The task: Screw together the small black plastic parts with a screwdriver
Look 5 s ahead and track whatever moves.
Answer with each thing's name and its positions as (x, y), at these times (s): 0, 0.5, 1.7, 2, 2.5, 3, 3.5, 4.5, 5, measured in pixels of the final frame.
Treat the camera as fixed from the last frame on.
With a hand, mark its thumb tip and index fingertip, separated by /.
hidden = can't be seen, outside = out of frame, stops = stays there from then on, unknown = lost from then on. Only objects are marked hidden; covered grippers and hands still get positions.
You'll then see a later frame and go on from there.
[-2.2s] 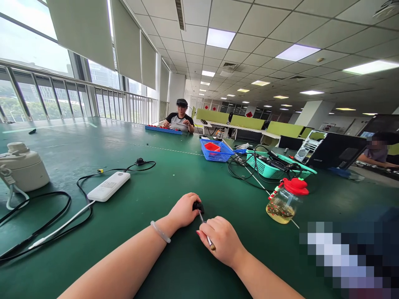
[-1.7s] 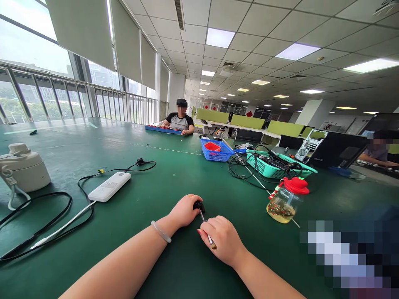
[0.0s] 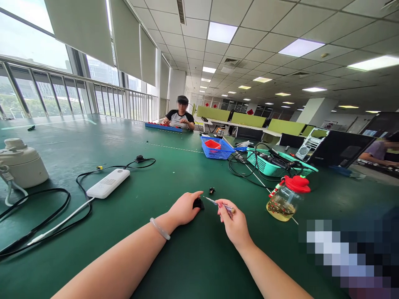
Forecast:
slim screwdriver with brass cap: (221, 205) (219, 208) (222, 210) (220, 209) (222, 211) (221, 211) (225, 198) (222, 193) (217, 195)
black plastic housing: (198, 204) (198, 204) (198, 208) (198, 208) (199, 208) (199, 208) (199, 208) (200, 208) (190, 196)
small black plastic insert: (212, 190) (212, 190) (212, 190) (212, 190) (212, 190) (212, 190) (212, 190) (212, 190) (206, 195)
left hand: (198, 209)/(203, 192) (200, 210)/(204, 196) (201, 219)/(204, 198) (195, 214)/(203, 200) (197, 214)/(204, 200) (198, 211)/(206, 200) (189, 197)/(194, 192) (204, 214)/(208, 205) (193, 199)/(195, 192)
right hand: (219, 203)/(215, 204) (219, 204)/(214, 207) (222, 203)/(217, 210) (219, 205)/(215, 211) (223, 205)/(219, 214) (221, 206)/(215, 212) (224, 200)/(221, 195) (225, 192)/(223, 190) (223, 193)/(218, 192)

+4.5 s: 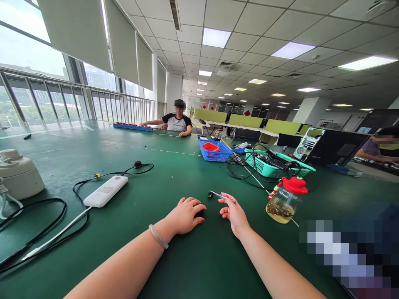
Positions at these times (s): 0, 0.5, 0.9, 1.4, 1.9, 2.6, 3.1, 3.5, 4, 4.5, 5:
black plastic housing: (199, 213) (189, 202) (192, 206) (194, 208) (189, 213) (96, 234) (90, 237) stops
small black plastic insert: (211, 195) (204, 201) (199, 204) (198, 207) (163, 216) (109, 230) stops
left hand: (204, 220)/(208, 210) (193, 205)/(194, 197) (198, 211)/(197, 196) (200, 211)/(198, 206) (196, 216)/(190, 212) (111, 232)/(105, 225) unknown

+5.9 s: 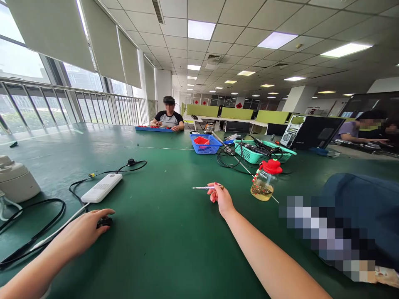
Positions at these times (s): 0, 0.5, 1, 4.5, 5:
black plastic housing: (102, 223) (90, 230) (89, 230) hidden hidden
small black plastic insert: (108, 221) (95, 225) (95, 225) hidden hidden
left hand: (108, 224)/(113, 212) (88, 221)/(96, 217) (86, 222)/(91, 216) unknown

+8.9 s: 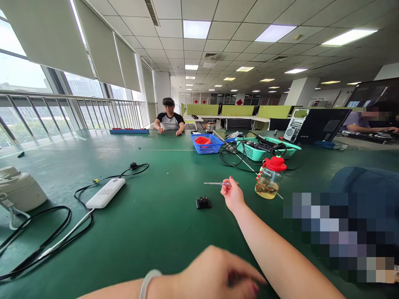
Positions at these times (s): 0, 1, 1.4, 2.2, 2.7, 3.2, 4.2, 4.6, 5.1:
slim screwdriver with brass cap: (220, 184) (218, 195) (215, 198) (210, 198) (207, 198) (204, 205) (198, 213) (192, 223) (200, 212)
black plastic housing: (203, 203) (200, 203) (199, 203) (195, 202) (192, 201) stops
left hand: outside/(268, 291) (199, 208)/(201, 198) (197, 208)/(201, 197) (194, 203)/(194, 195) (192, 203)/(195, 194) stops
right hand: (229, 174)/(226, 182) (217, 184)/(220, 196) (211, 191)/(215, 202) (205, 193)/(206, 201) (209, 192)/(206, 203) (200, 202)/(202, 211) (193, 211)/(197, 217) (186, 220)/(191, 224) (196, 207)/(200, 216)

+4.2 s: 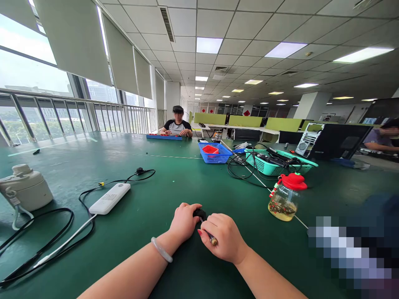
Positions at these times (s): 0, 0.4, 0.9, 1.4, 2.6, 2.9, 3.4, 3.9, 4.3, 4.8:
slim screwdriver with brass cap: (208, 232) (200, 242) (209, 230) (211, 231) (215, 217) (217, 205) (218, 211) stops
right hand: (202, 229)/(205, 236) (193, 237)/(198, 243) (205, 224)/(209, 235) (207, 225)/(210, 236) (211, 214)/(209, 220) (214, 207)/(212, 204) (217, 207)/(216, 212) (221, 202)/(220, 209) (219, 204)/(219, 211) (220, 200)/(221, 210)

